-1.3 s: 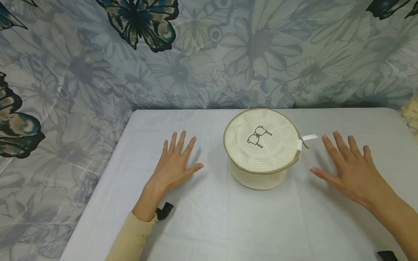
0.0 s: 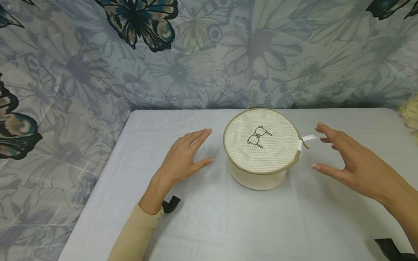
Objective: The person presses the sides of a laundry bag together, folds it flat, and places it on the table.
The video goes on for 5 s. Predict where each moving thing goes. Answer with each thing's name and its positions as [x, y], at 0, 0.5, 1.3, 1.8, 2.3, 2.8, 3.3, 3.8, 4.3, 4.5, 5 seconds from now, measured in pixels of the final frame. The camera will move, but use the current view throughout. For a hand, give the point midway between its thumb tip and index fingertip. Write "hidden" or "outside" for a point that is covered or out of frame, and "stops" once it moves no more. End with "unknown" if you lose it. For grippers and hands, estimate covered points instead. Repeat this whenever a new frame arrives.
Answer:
round cream mesh laundry bag: [262, 148] [262, 148] [261, 148] [263, 148] [263, 149] [262, 150] [262, 151] [262, 153] [262, 154] stops
left hand: [217, 146] [227, 147] [239, 147] [244, 145] [245, 145] [246, 146] [247, 147] [248, 148] [249, 150] [249, 151] [249, 153]
right hand: [323, 149] [315, 147] [297, 147] [298, 148] [296, 148] [294, 151] [293, 153] [292, 156] [291, 157] stops

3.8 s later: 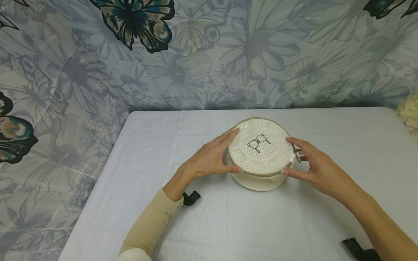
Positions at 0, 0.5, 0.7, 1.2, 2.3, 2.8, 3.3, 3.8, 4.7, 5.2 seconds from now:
round cream mesh laundry bag: [261, 153] [261, 154] [261, 155] [260, 157] [258, 160] [258, 161] [259, 161] [259, 162] stops
left hand: [247, 149] [248, 151] [248, 152] [248, 154] [247, 160] [248, 161] [252, 162] [258, 162] [262, 167] [261, 168]
right hand: [292, 156] [291, 157] [290, 157] [289, 159] [286, 165] [286, 164] [276, 165] [269, 167] [266, 169] [265, 169]

